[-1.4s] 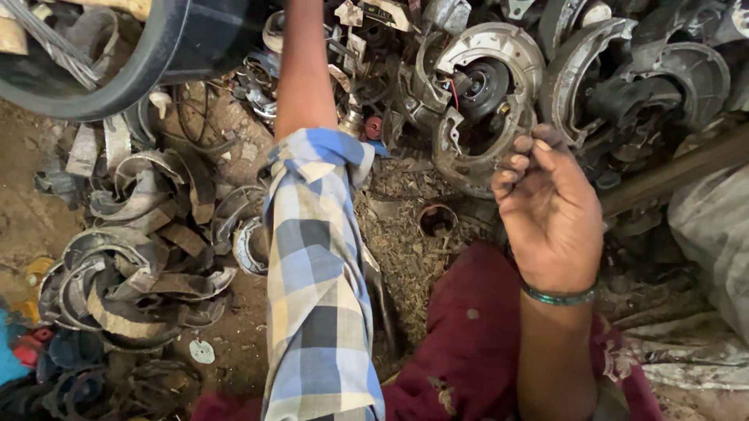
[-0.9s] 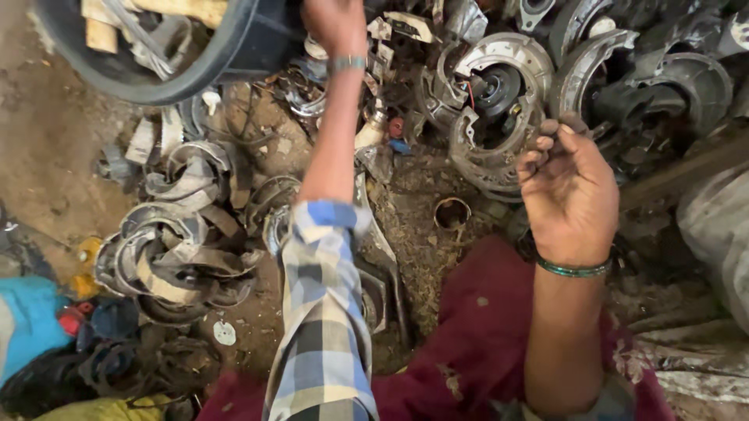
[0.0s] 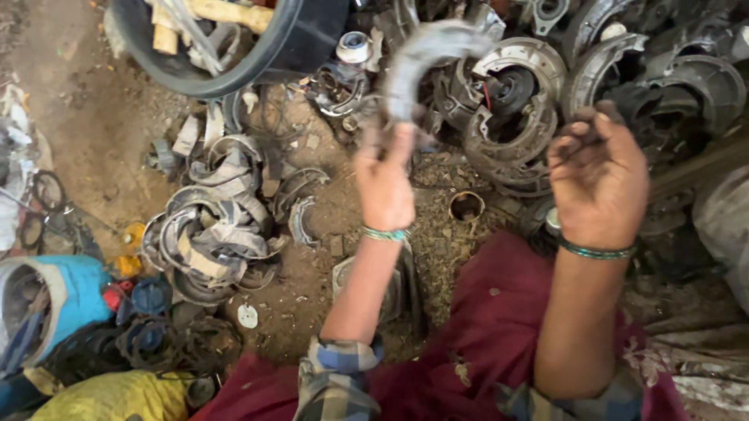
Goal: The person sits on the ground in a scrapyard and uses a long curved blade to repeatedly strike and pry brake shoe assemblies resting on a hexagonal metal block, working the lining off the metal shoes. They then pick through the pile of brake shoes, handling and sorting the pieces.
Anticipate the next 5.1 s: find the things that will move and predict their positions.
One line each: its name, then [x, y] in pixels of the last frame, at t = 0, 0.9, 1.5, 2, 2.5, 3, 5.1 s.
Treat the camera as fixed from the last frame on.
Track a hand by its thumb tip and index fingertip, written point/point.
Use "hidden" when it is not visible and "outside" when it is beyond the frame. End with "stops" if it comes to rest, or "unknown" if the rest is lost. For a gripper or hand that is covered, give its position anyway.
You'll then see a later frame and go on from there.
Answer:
silver curved brake shoe: [421, 49] [524, 109] [524, 109] [524, 109] [524, 109] hidden hidden
grey curved brake shoe: hidden [383, 37] [582, 113] [582, 113] [582, 113] [582, 113] hidden
left hand: [409, 128]/[396, 97] [401, 46]/[357, 27] [417, 70]/[394, 42] unknown
right hand: [608, 120]/[612, 108] [609, 121]/[617, 109] [653, 125]/[646, 98] [645, 132]/[647, 109] [628, 131]/[637, 111] [656, 130]/[649, 101] [622, 115]/[649, 93]

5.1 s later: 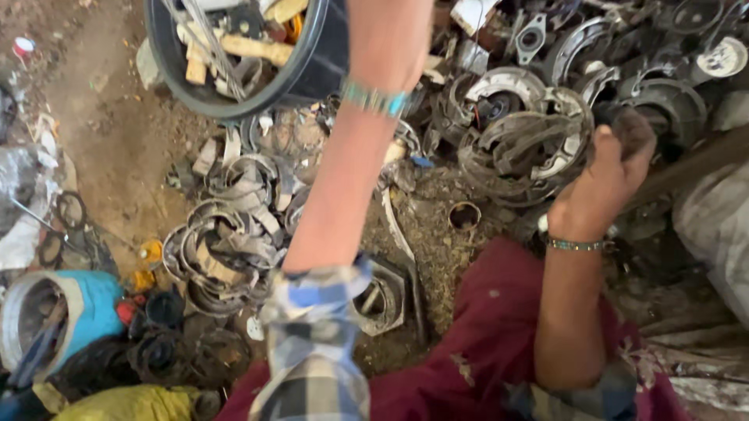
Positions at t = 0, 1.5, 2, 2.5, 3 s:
long curved blade: [405, 248] [412, 229] [408, 237] [393, 244] [389, 251]
dark lined brake shoe: [387, 292] [396, 246] [361, 245] [356, 241] [372, 234]
left hand: [425, 9]/outside [414, 270]/[404, 247] [367, 238]/[373, 223] [379, 235]/[366, 223] [391, 244]/[383, 229]
right hand: [602, 132]/[624, 113] [432, 259]/[456, 237] [449, 236]/[443, 244] [450, 291]/[454, 288] [450, 295]/[455, 287]

